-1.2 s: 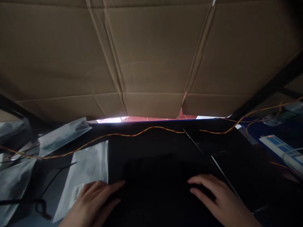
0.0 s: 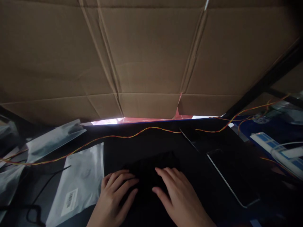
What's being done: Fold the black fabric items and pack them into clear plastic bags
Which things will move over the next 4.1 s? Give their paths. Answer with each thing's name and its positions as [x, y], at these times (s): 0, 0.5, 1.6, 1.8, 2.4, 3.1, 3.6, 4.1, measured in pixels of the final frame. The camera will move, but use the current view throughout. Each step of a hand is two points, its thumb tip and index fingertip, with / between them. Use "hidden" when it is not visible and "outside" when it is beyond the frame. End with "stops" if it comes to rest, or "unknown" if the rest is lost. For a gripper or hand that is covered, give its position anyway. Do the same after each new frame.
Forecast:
black fabric item: [152, 179] [153, 178] [147, 178] [147, 178] [147, 178] [142, 172] [154, 155] [143, 186]
clear plastic bag with barcode label: [80, 182] [80, 182] [87, 188] [88, 188] [116, 191] [112, 170] [117, 175] [126, 181]
right hand: [159, 181]/[155, 169] [177, 169]/[180, 171] [174, 173]/[166, 173] [159, 189]/[152, 181] [134, 173]/[133, 175] [142, 198]/[138, 171] [157, 156]/[152, 146] [137, 202]/[135, 189]

